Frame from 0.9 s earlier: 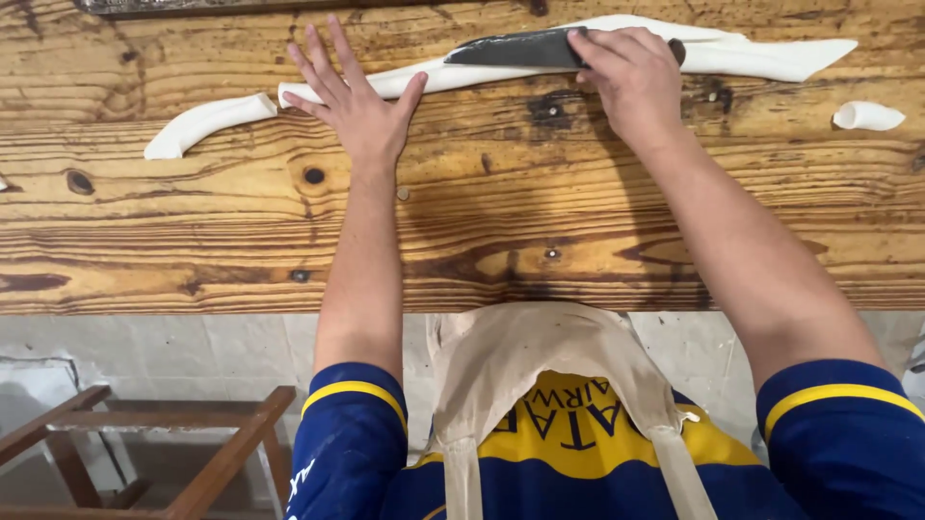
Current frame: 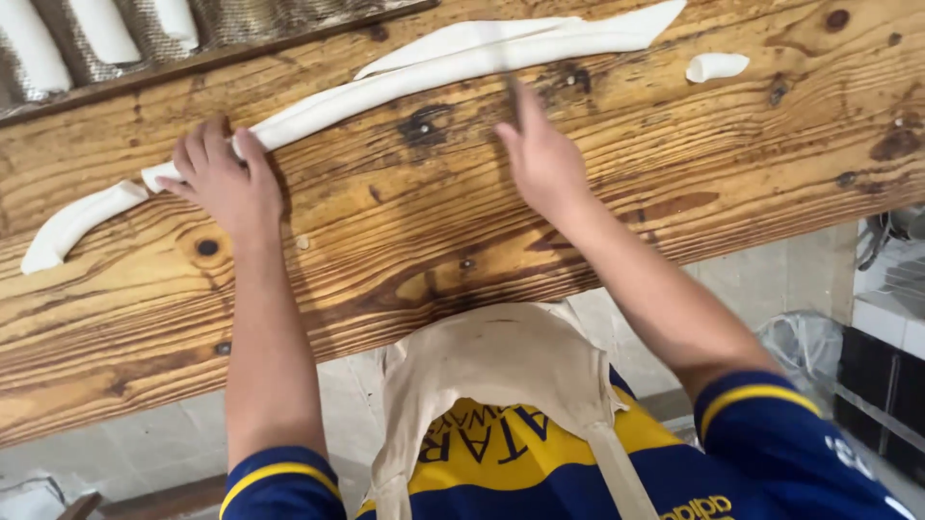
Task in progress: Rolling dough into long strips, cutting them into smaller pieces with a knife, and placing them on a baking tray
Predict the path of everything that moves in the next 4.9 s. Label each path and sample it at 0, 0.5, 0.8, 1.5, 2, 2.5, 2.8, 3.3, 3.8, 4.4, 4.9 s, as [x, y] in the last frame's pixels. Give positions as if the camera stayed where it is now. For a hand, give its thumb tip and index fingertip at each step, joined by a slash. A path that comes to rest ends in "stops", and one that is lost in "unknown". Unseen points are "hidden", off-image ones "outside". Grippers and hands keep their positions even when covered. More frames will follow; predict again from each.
dark-bladed knife: [513, 98] [546, 146] [580, 181] [584, 181] [584, 181] [584, 181] [584, 181] hidden hidden hidden hidden
tapered dough scraps: [607, 35] [607, 35] [607, 35] [726, 104] [318, 276] [91, 255] outside outside outside outside hidden
small dough piece: [717, 66] [717, 66] [717, 66] [645, 82] [601, 92] [243, 253] hidden hidden hidden hidden hidden
short curved dough strip: [79, 218] [79, 218] [79, 218] [79, 218] [79, 218] [84, 258] outside hidden hidden hidden hidden
left hand: [240, 133]/[221, 113] [395, 59]/[382, 54] [520, 25]/[510, 1] [744, 124]/[756, 73] [374, 259]/[335, 210] [166, 246]/[113, 222] outside outside outside outside outside
right hand: [497, 124]/[499, 81] [547, 169]/[545, 98] [599, 218]/[582, 180] [639, 18]/[642, 24] [593, 104]/[586, 71] [262, 260]/[230, 238] [28, 369]/outside outside outside outside outside

